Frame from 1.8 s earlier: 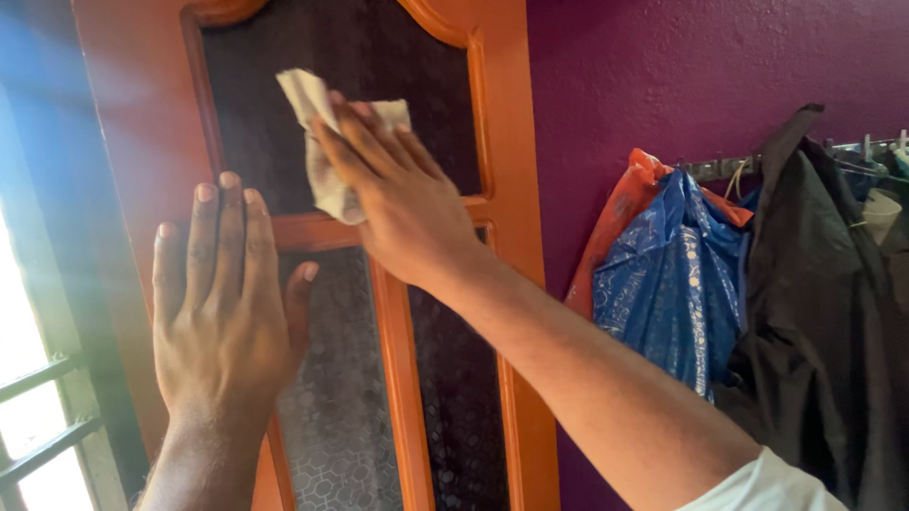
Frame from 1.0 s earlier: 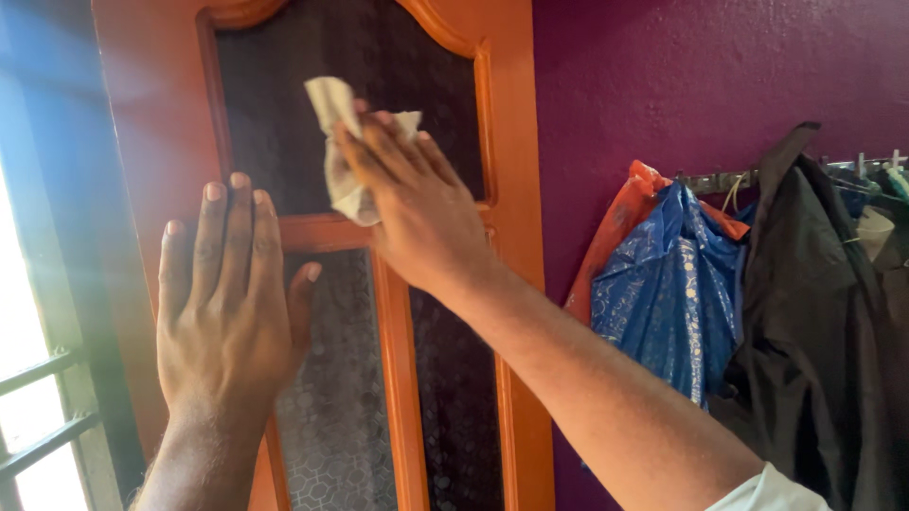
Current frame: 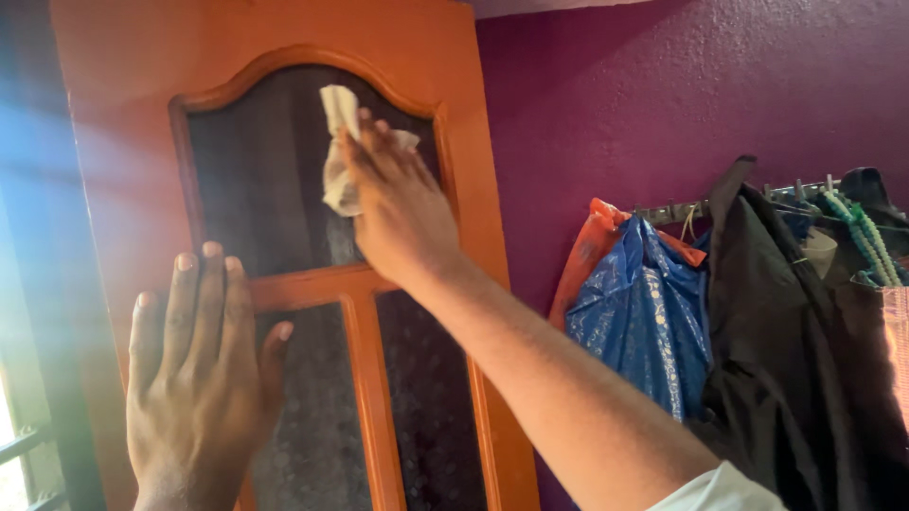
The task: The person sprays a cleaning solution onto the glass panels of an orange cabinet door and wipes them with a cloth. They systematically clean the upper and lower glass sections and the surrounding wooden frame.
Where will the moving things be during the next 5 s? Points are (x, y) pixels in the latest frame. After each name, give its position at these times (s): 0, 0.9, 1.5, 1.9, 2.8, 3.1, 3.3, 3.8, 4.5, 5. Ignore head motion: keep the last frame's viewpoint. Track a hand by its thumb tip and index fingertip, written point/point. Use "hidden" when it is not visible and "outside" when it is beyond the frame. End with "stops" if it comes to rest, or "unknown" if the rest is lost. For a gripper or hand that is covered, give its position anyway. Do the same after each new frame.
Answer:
off-white cleaning cloth: (358, 153) (336, 203) (365, 216) (330, 195) (389, 174) (330, 165) (346, 201) (336, 180) (360, 201) (337, 206)
left hand: (280, 321)/(228, 261) (278, 323)/(224, 260) (255, 312)/(207, 245) (259, 311)/(207, 246) (260, 307)/(211, 244) (262, 309)/(211, 245) (258, 309)/(207, 246) stops
right hand: (368, 196)/(348, 127) (338, 252)/(305, 178) (370, 259)/(343, 202) (350, 249)/(307, 177) (415, 210)/(381, 149) (349, 224)/(306, 153) (376, 251)/(330, 190) (373, 220)/(323, 162) (376, 246)/(345, 180) (351, 258)/(314, 191)

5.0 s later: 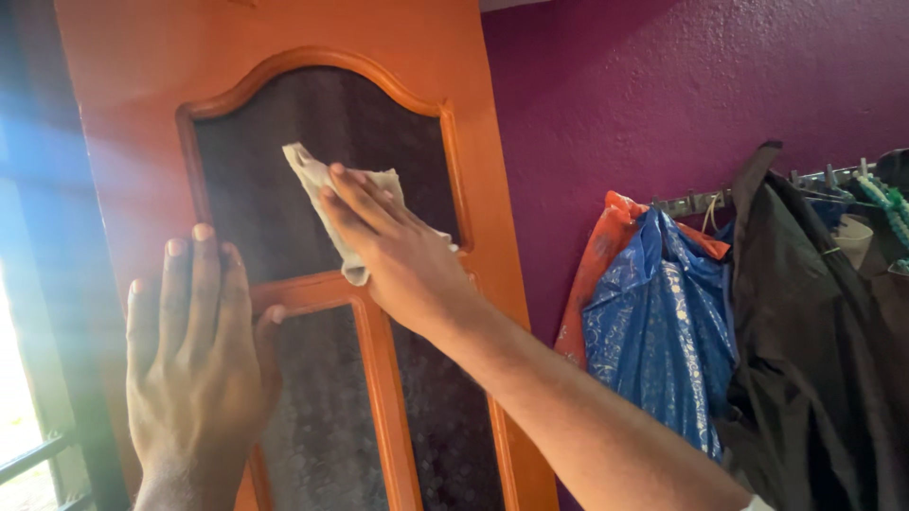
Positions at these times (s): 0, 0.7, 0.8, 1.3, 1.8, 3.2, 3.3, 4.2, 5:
off-white cleaning cloth: (351, 207) (379, 214) (397, 194) (383, 203) (320, 197) (301, 192) (325, 194) (408, 144) (407, 146)
left hand: (275, 307)/(224, 248) (273, 307)/(218, 248) (273, 308)/(214, 247) stops
right hand: (366, 257)/(328, 193) (385, 259)/(366, 199) (420, 233)/(388, 171) (403, 251)/(370, 184) (340, 242)/(301, 181) (338, 223)/(280, 183) (355, 224)/(312, 188) (430, 181)/(406, 122) (422, 184)/(405, 122)

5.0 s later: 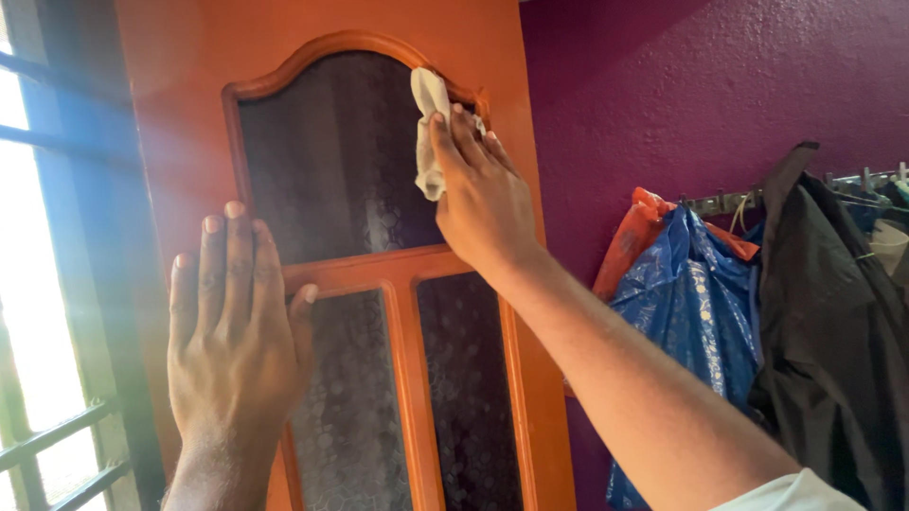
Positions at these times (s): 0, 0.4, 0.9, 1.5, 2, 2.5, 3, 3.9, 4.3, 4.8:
off-white cleaning cloth: (440, 135) (432, 188) (306, 205) (309, 204) (310, 210) (293, 204) (303, 207) (326, 198) (332, 195) (342, 183)
left hand: (302, 286)/(252, 228) (303, 287)/(247, 229) (294, 301)/(295, 232) (328, 275)/(310, 229) (380, 252)/(337, 183) (308, 262)/(322, 207) (347, 255)/(336, 204) (371, 238)/(337, 172) (369, 232)/(342, 172) (381, 214)/(354, 160)
right hand: (453, 173)/(440, 111) (440, 231)/(424, 168) (308, 265)/(303, 159) (372, 249)/(338, 197) (403, 230)/(414, 169) (427, 220)/(441, 169) (430, 227)/(421, 171) (415, 235)/(407, 179) stops

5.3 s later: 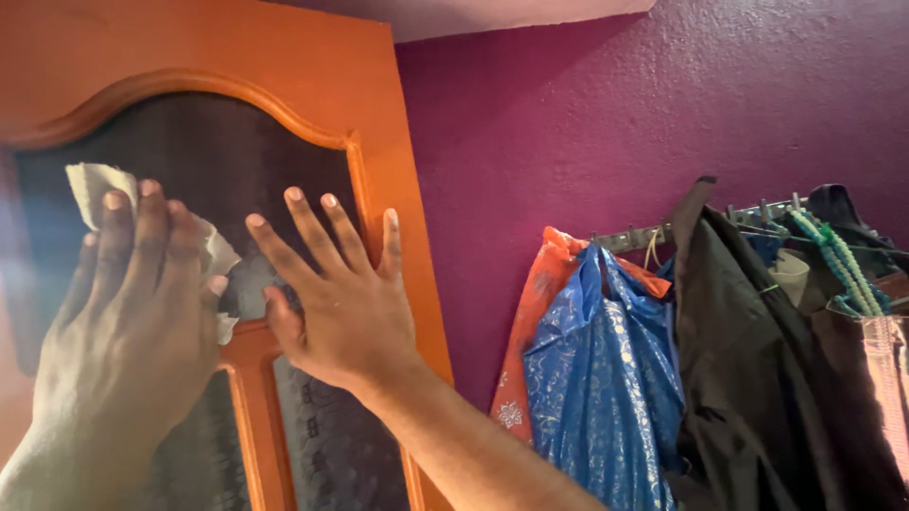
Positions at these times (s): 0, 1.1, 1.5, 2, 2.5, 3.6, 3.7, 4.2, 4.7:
off-white cleaning cloth: (153, 238) (179, 232) (182, 204) (159, 213) (143, 254) (163, 203) (197, 223) (158, 231) (178, 250)
left hand: (215, 282)/(171, 208) (231, 283)/(200, 205) (237, 239)/(197, 169) (225, 249)/(175, 175) (199, 292)/(154, 215) (217, 224)/(179, 153) (235, 253)/(217, 180) (204, 279)/(169, 208) (188, 268)/(157, 211)
right hand: (274, 292)/(255, 220) (272, 287)/(257, 218) (277, 288)/(259, 219) (281, 289)/(265, 216) (273, 291)/(271, 211) (285, 288)/(285, 210) (288, 289)/(285, 209) (292, 289)/(287, 210) (293, 294)/(290, 211)

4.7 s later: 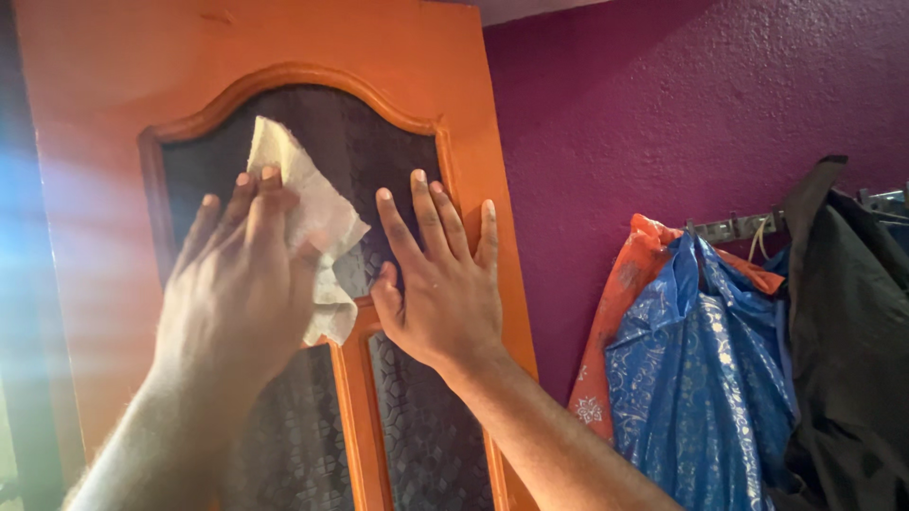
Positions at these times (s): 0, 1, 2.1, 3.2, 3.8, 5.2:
off-white cleaning cloth: (295, 227) (321, 210) (304, 212) (352, 200) (322, 195) (352, 224)
left hand: (304, 243)/(279, 192) (338, 259)/(326, 216) (364, 216)/(314, 140) (407, 208)/(395, 152) (380, 199)/(367, 139) (388, 243)/(398, 176)
right hand: (389, 271)/(388, 193) (393, 268)/(392, 190) (413, 264)/(421, 186) (441, 254)/(444, 178) (434, 256)/(439, 180) (442, 251)/(446, 175)

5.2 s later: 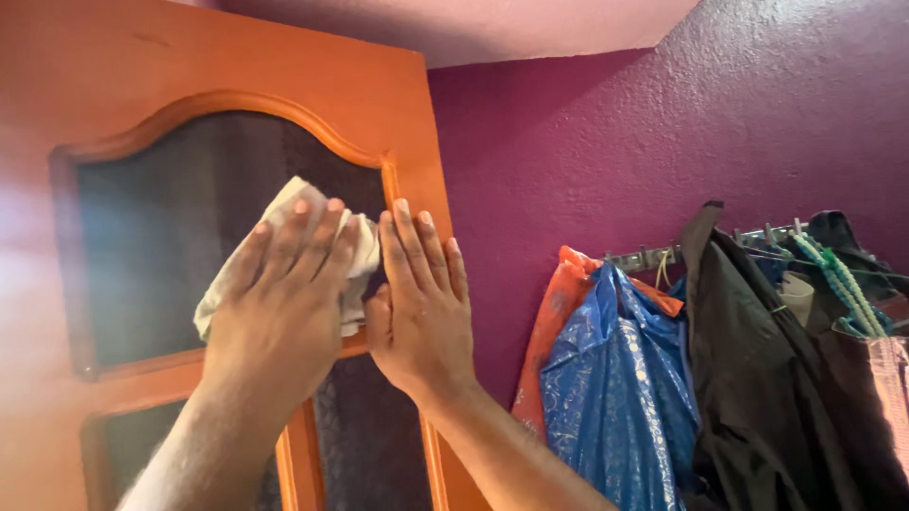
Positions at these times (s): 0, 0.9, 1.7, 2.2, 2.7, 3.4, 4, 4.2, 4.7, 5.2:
off-white cleaning cloth: (291, 263) (266, 240) (283, 236) (255, 234) (263, 246) (272, 249) (290, 256) (273, 240) (276, 248) (315, 254)
left hand: (331, 283)/(342, 214) (323, 246)/(312, 175) (339, 236)/(311, 169) (304, 226)/(271, 152) (321, 248)/(282, 174) (327, 264)/(292, 192) (335, 275)/(309, 203) (324, 240)/(288, 172) (320, 269)/(296, 194) (365, 273)/(360, 204)

